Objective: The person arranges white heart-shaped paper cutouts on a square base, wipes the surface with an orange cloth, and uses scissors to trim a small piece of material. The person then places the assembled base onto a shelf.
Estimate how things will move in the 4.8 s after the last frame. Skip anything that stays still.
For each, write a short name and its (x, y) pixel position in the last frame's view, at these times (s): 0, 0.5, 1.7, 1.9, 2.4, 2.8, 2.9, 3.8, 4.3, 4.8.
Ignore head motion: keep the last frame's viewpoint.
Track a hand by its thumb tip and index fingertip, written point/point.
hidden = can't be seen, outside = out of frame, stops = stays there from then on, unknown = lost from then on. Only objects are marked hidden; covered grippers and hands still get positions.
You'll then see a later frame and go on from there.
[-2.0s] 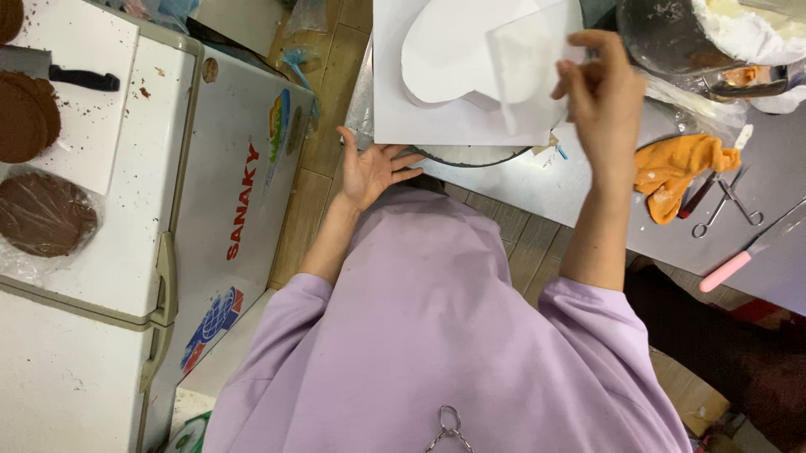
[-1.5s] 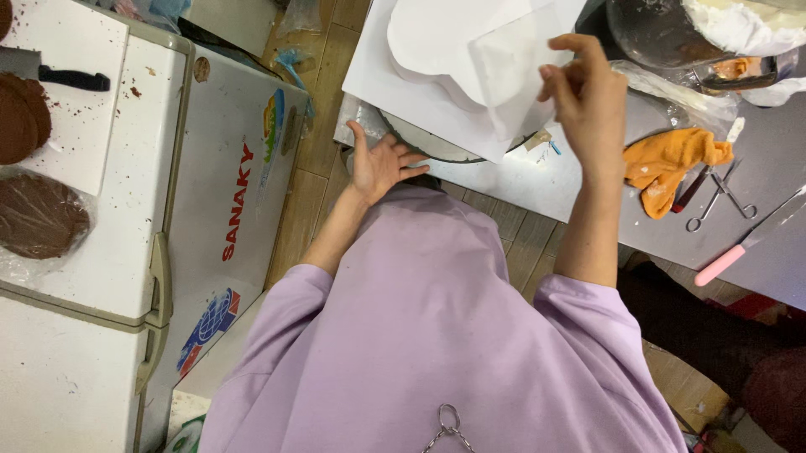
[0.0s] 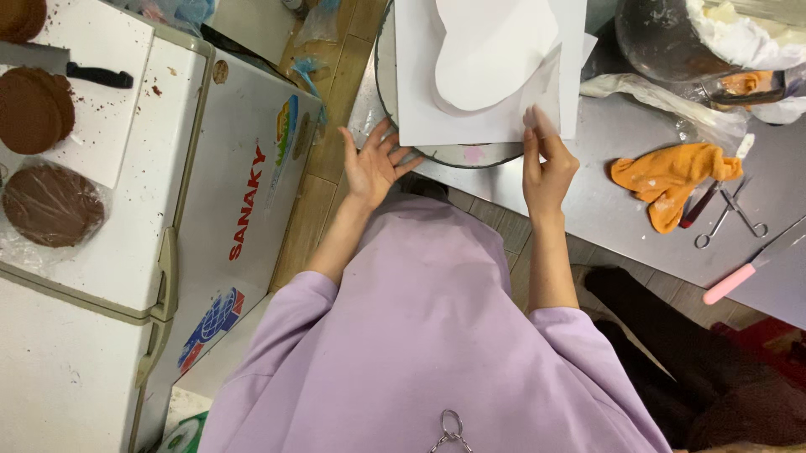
white heart-shaped cake on square board: (491, 40) (469, 47) (476, 57) (472, 62) (490, 67) (498, 63) (498, 64) (501, 63) stops
round cake turntable: (469, 81) (478, 86) (473, 80) (475, 69) (470, 65) (466, 59) (467, 60) (467, 58) (482, 64) (507, 70)
clear plastic scraper sheet: (544, 93) (524, 134) (477, 149) (481, 155) (485, 147) (473, 133) (470, 131) (497, 123) (541, 142) (557, 155)
left hand: (339, 130)/(393, 119) (336, 133)/(388, 121) (308, 68)/(372, 85) (324, 83)/(389, 112) (305, 56)/(373, 76) (311, 56)/(378, 75) (310, 54)/(379, 74) (314, 60)/(383, 79) (288, 22)/(364, 25) (345, 36)/(405, 72)
right hand: (531, 129)/(537, 106) (516, 164)/(522, 143) (465, 175)/(470, 158) (460, 178)/(471, 160) (457, 164)/(475, 151) (442, 154)/(460, 138) (440, 155)/(458, 139) (486, 133)/(493, 133) (532, 147)/(539, 151) (548, 155)/(555, 159)

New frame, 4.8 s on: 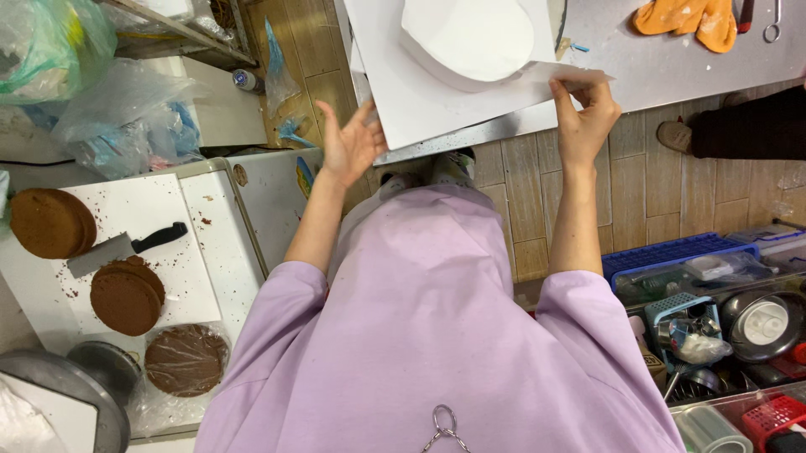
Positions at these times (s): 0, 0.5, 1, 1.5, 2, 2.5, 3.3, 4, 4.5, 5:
white heart-shaped cake on square board: (463, 30) (458, 24) (458, 18) (462, 13) outside outside (416, 8) stops
round cake turntable: (469, 33) (475, 36) (466, 40) (468, 39) (444, 18) (447, 32) (426, 47) stops
clear plastic scraper sheet: (564, 74) (543, 63) (529, 47) (525, 44) (596, 82) (569, 78) (380, 102) (251, 182) (252, 80) (259, 108)
yellow carton: hidden hidden hidden hidden hidden hidden hidden hidden (695, 12) outside
left hand: (317, 104)/(380, 95) (299, 109)/(353, 84) (303, 113)/(362, 84) (341, 110)/(398, 95) (287, 90)/(347, 64) (352, 90)/(384, 86) (413, 169)/(410, 135) (303, 186)/(322, 178) (332, 127)/(350, 119) (347, 157)/(360, 146)
right hand: (555, 80)/(564, 79) (532, 67)/(542, 62) (523, 55)/(530, 49) (527, 61)/(537, 64) (582, 111)/(586, 107) (560, 111)/(565, 95) (420, 133)/(415, 119) unknown

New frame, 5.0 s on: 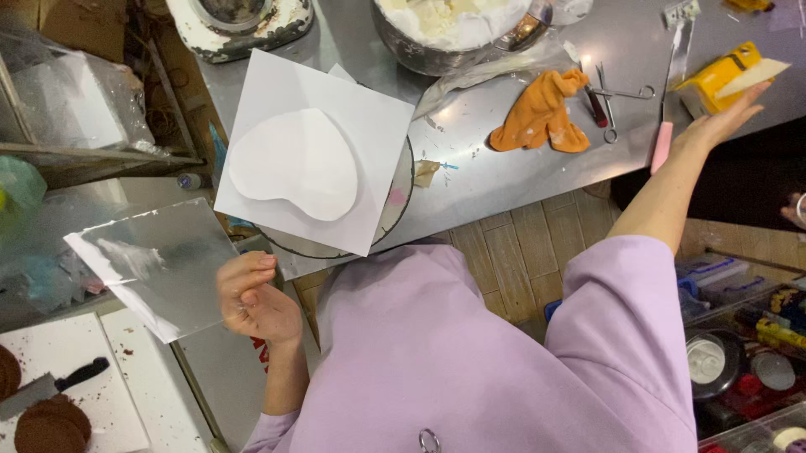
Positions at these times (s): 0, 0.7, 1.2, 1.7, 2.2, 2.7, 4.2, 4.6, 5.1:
white heart-shaped cake on square board: (305, 159) (305, 159) (298, 153) (308, 145) (302, 147) (308, 144) (326, 152) (331, 137) (327, 140)
round cake turntable: (325, 176) (325, 176) (312, 186) (306, 184) (304, 184) (334, 164) (331, 165) (315, 161) (314, 173)
clear plastic scraper sheet: (157, 267) (475, 222) (387, 115) (379, 127) (370, 146) (385, 164) (411, 160) (403, 147) (395, 178)
left hand: (247, 296)/(267, 275) (404, 293)/(405, 281) (293, 253)/(299, 245) (253, 249)/(253, 232) (268, 248)/(272, 233) (249, 241)/(285, 226) (270, 247)/(333, 220) (232, 255)/(292, 214) (252, 251)/(316, 219)
right hand: (764, 58)/(759, 69) (450, 234)/(440, 224) (398, 135)/(393, 124) (392, 145)/(386, 136) (380, 165)/(370, 154) (394, 187)/(388, 176) (420, 180)/(412, 174) (406, 175)/(402, 161) (401, 202)/(396, 188)

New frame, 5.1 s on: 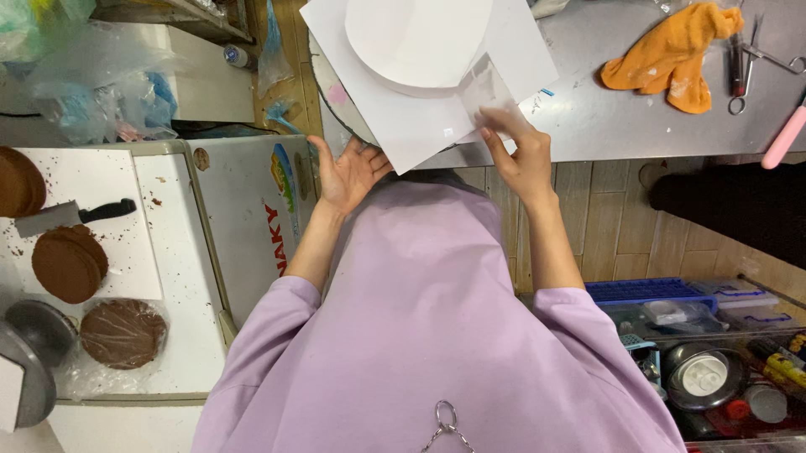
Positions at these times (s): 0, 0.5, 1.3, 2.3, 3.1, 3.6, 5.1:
white heart-shaped cake on square board: (422, 33) (429, 30) (422, 24) (414, 49) (433, 63) (431, 65) (441, 34)
round cake turntable: (405, 63) (411, 65) (406, 64) (432, 71) hidden hidden (423, 63)
clear plastic scraper sheet: (489, 96) (525, 74) (504, 45) (592, 89) (446, 78) (419, 80) (433, 50)
left hand: (309, 139)/(377, 126) (311, 141)/(382, 131) (301, 143)/(365, 124) (319, 145)/(386, 133) (317, 161)/(375, 135) (328, 164)/(386, 137) (329, 162)/(379, 137)
right hand: (486, 125)/(486, 108) (525, 105)/(526, 91) (495, 75)/(496, 53) (603, 102)/(611, 93) (458, 53)/(454, 35) (427, 57)/(421, 40) outside

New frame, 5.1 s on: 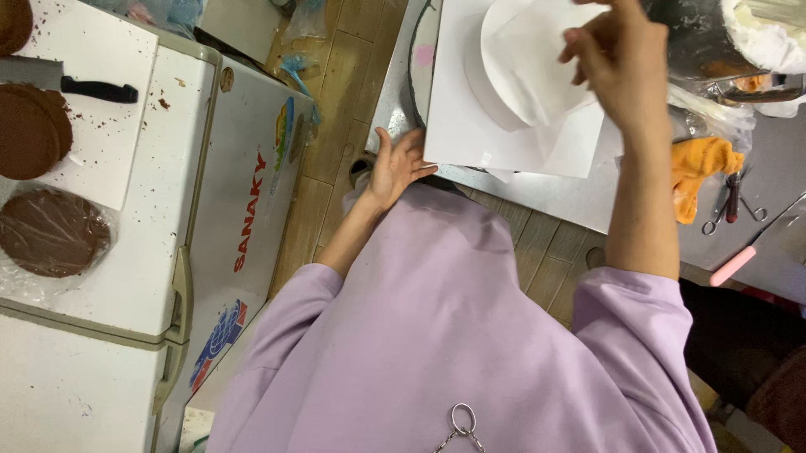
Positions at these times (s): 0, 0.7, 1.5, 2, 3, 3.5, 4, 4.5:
white heart-shaped cake on square board: (529, 63) (521, 68) (529, 49) (518, 51) (499, 56) (494, 57) (488, 73) (495, 82)
round cake turntable: (501, 81) (502, 83) (501, 81) (497, 83) (496, 88) (495, 89) (494, 90) (488, 91)
clear plastic scraper sheet: (539, 73) (511, 71) (563, 55) (546, 50) (512, 58) (503, 59) (501, 62) (520, 59)
left hand: (376, 131)/(424, 129) (391, 129)/(432, 135) (376, 126)/(417, 125) (369, 125)/(411, 120) (381, 127)/(419, 130) (379, 132)/(424, 134) (368, 128)/(410, 121) (350, 127)/(399, 121)
right hand: (579, 36)/(584, 12) (530, 49)/(534, 21) (595, 28)/(607, 1) (579, 11)/(587, 12) (534, 25)/(542, 21) (525, 29)/(531, 8) (519, 36)/(527, 19) (545, 30)/(556, 14)

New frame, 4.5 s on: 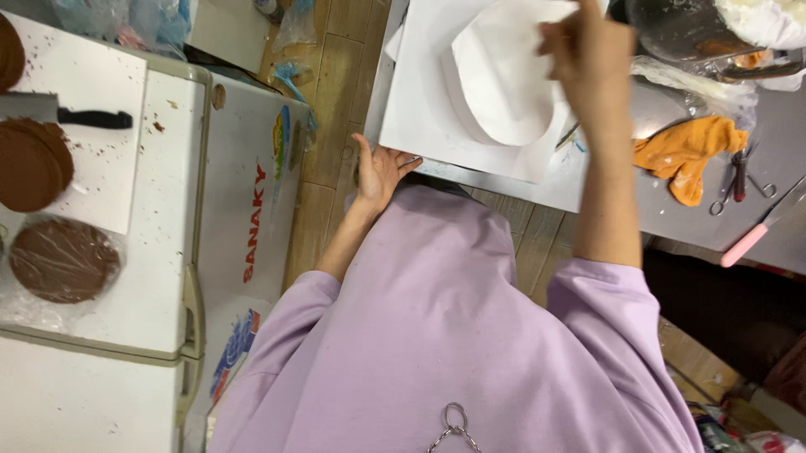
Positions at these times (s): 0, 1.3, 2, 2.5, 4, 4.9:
white heart-shaped cake on square board: (497, 76) (500, 54) (487, 34) (478, 44) (471, 42) (470, 26)
round cake turntable: (491, 86) (485, 50) (476, 36) (472, 42) (465, 41) (468, 24)
clear plastic scraper sheet: (524, 55) hidden outside outside (624, 129) (606, 120)
orange cloth: (686, 152) (686, 152) (686, 152) (686, 152) (686, 152) (688, 117)
left hand: (353, 135)/(402, 123) (369, 85)/(402, 90) (380, 83)/(399, 80) (379, 81)/(389, 76) (381, 69)/(376, 64) (383, 63)/(387, 55)
right hand: (548, 23)/(559, 6) outside outside outside (680, 135)/(707, 115) (705, 110)/(713, 114)

